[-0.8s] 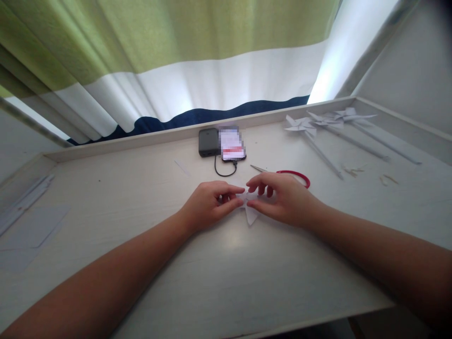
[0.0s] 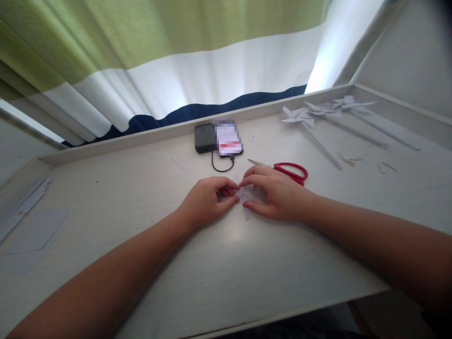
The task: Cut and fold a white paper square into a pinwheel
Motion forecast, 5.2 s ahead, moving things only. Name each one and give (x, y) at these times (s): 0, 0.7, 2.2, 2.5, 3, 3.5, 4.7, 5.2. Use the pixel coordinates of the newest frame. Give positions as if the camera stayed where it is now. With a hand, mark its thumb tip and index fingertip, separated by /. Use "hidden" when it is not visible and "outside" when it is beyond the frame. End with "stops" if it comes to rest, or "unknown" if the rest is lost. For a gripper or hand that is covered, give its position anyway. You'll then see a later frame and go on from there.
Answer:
left hand: (237, 199)/(239, 192) (235, 198)/(240, 193) (237, 207)/(241, 205) (233, 209)/(234, 209) (228, 213)/(226, 216) (227, 212)/(222, 216) (243, 202)/(242, 189) (244, 194)/(238, 181)
right hand: (248, 202)/(240, 189) (251, 194)/(242, 190) (249, 196)/(239, 196) (250, 198)/(239, 197) (249, 198)/(234, 197) (250, 198)/(234, 197) (249, 200)/(243, 194) (248, 197)/(244, 190)

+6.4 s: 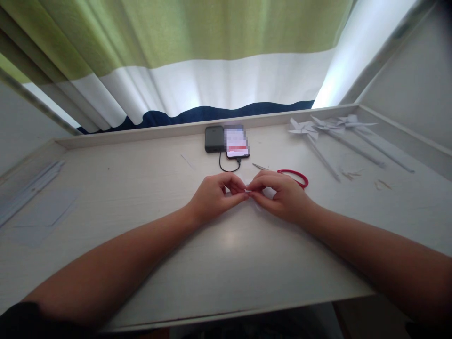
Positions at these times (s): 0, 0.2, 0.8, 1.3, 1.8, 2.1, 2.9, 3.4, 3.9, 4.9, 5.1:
red-handled scissors: (285, 175) (285, 175) (285, 175) (285, 175) (285, 175) (285, 175) (285, 175) (285, 175) (285, 175) (285, 186) (288, 171)
white paper pinwheel head: (249, 193) (250, 194) (250, 193) (249, 193) (250, 195) (249, 197) (250, 194) (249, 202) (250, 201) (246, 198) (247, 198)
right hand: (253, 195)/(248, 195) (252, 195)/(249, 196) (251, 197)/(250, 197) (251, 198)/(253, 199) (253, 198)/(251, 198) (251, 198)/(250, 199) (253, 198)/(253, 199) (254, 200)/(252, 203) (254, 200)/(254, 203) (293, 191)/(280, 195) (290, 182)/(286, 172)

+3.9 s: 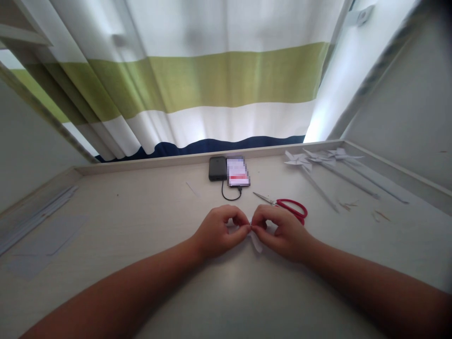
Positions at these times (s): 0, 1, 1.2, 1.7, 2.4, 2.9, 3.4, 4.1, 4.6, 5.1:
red-handled scissors: (284, 206) (286, 216) (286, 203) (305, 222) (302, 228) (304, 232) (307, 233) (317, 208) (288, 213) (295, 208)
white paper pinwheel head: (252, 233) (248, 229) (250, 228) (262, 237) (265, 247) (268, 255) (269, 257) (270, 254) (267, 244) (263, 238)
left hand: (248, 229)/(247, 230) (243, 227)/(242, 226) (246, 227)/(242, 224) (256, 239)/(252, 234) (261, 249)/(263, 248) (265, 257)/(267, 259) (265, 260)/(268, 261) (264, 257)/(266, 255) (259, 248)/(262, 243) (261, 241)/(256, 230)
right hand: (257, 232)/(257, 234) (294, 221)/(282, 225) (290, 213)/(285, 204) (332, 217)/(303, 208) (321, 212)/(295, 212) (314, 212)/(297, 223) (318, 209)/(302, 225) (315, 193)/(316, 198) (292, 221)/(288, 219) (265, 243)/(267, 238)

